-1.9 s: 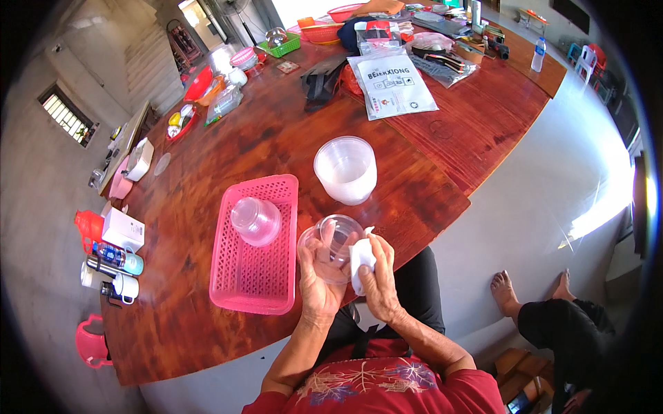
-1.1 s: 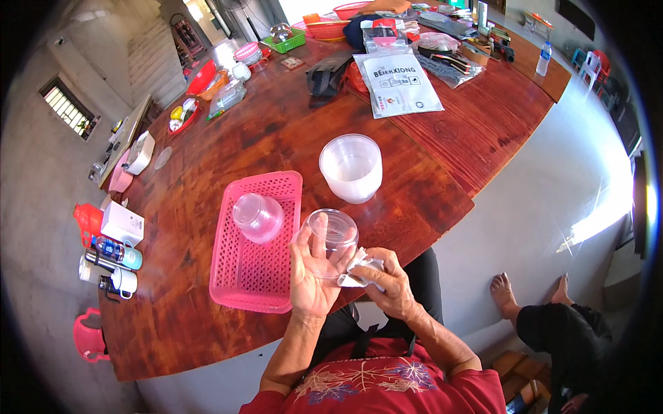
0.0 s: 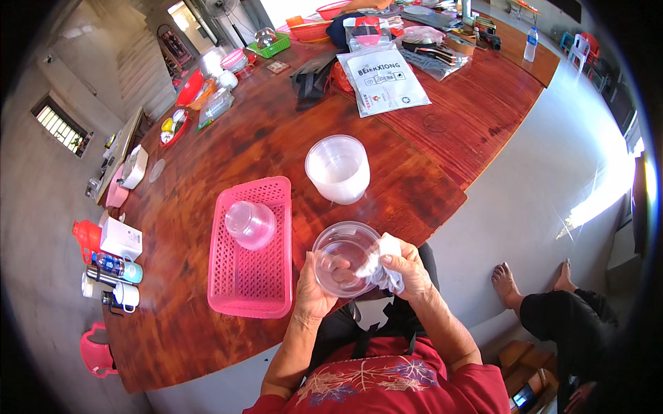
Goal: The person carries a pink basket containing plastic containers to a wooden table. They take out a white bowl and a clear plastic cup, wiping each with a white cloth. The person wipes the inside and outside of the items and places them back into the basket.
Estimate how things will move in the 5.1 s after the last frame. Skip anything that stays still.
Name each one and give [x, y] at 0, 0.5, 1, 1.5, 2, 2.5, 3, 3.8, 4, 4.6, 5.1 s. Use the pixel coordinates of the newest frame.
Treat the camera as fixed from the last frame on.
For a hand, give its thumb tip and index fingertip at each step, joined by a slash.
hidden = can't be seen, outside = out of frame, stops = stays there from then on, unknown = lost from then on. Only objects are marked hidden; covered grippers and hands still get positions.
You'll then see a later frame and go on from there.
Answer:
clear plastic cup: [346, 260] [334, 264] [334, 270] [342, 270] [337, 275] [335, 265] [336, 271] [337, 269] [344, 270] [339, 273] [334, 287]
white cloth: [384, 263] [349, 306] [339, 245] [333, 285] [330, 280] [325, 279] [346, 245] [361, 259] [364, 251] [358, 242] [327, 255]
left hand: [302, 255]/[327, 255] [319, 270]/[321, 240] [303, 256]/[338, 240] [307, 260]/[344, 245] [306, 262]/[340, 247] [297, 258]/[338, 240] [301, 256]/[339, 241] [303, 261]/[334, 241] [310, 261]/[339, 242] [320, 276]/[330, 237] [299, 259]/[332, 240]
right hand: [383, 257]/[371, 243] [351, 312]/[338, 289] [347, 276]/[342, 239] [345, 302]/[334, 282] [338, 296]/[332, 273] [332, 291]/[321, 269] [347, 272]/[343, 250] [365, 271]/[369, 250] [366, 260]/[372, 238] [354, 254]/[355, 230] [343, 273]/[335, 242]

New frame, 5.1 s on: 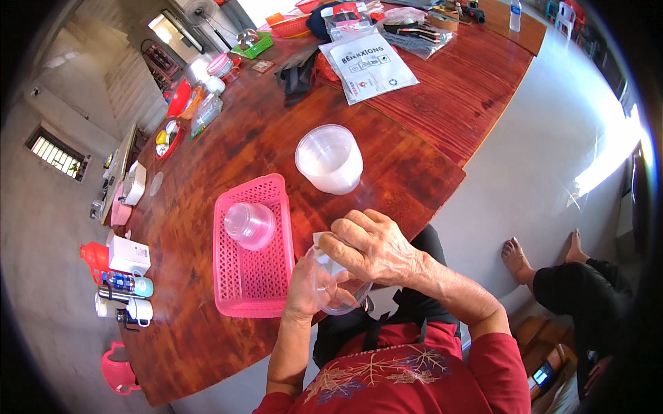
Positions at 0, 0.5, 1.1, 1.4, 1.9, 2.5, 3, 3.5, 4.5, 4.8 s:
clear plastic cup: [336, 280] [329, 256] [332, 261] [327, 261] [334, 268] [334, 267] [320, 250] [292, 278] [217, 221] [217, 221]
white cloth: [323, 248] [352, 252] [331, 256] [348, 296] [344, 298] [337, 268] [346, 287] [374, 255] [365, 237] [364, 238]
left hand: [296, 256]/[329, 232] [307, 259]/[322, 226] [311, 259]/[328, 228] [293, 258]/[328, 231] [298, 263]/[335, 234] [304, 258]/[330, 234] [289, 246]/[316, 228] [296, 267]/[294, 236] [289, 237]/[250, 215] [298, 264]/[283, 244]
right hand: [342, 265]/[329, 235] [356, 278]/[360, 258] [340, 286]/[333, 267] [351, 305]/[329, 289] [345, 308]/[319, 292] [348, 277]/[340, 262] [355, 294]/[344, 274] [393, 269]/[377, 248] [378, 251]/[370, 231] [376, 251]/[370, 232]

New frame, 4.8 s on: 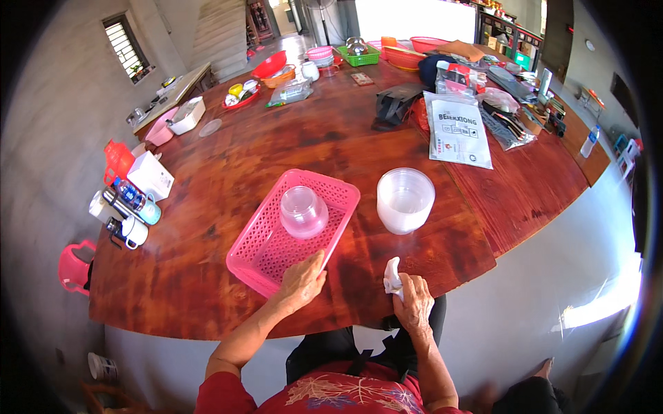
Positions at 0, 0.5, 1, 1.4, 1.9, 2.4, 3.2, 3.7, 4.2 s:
white cloth: [393, 278] [389, 280] [391, 278] [392, 277] [392, 277] [433, 273] [388, 294] [393, 279] [402, 276]
clear plastic cup: [405, 197] [405, 197] [405, 195] [403, 188] [403, 190] [381, 258] [385, 301] [379, 287] [395, 304]
left hand: [324, 273]/[321, 250] [365, 247]/[364, 220] [407, 220]/[401, 219] [409, 215]/[404, 212] [405, 207]/[401, 202] [389, 283]/[390, 272] [399, 323]/[402, 289] [396, 316]/[397, 291] [396, 338]/[397, 329]
right hand: [396, 295]/[401, 276] [396, 295]/[399, 277] [395, 294]/[401, 278] [396, 293]/[401, 277] [396, 291]/[400, 277] [421, 287]/[433, 271] [394, 303]/[395, 289] [390, 295]/[395, 274] [412, 280]/[402, 271]

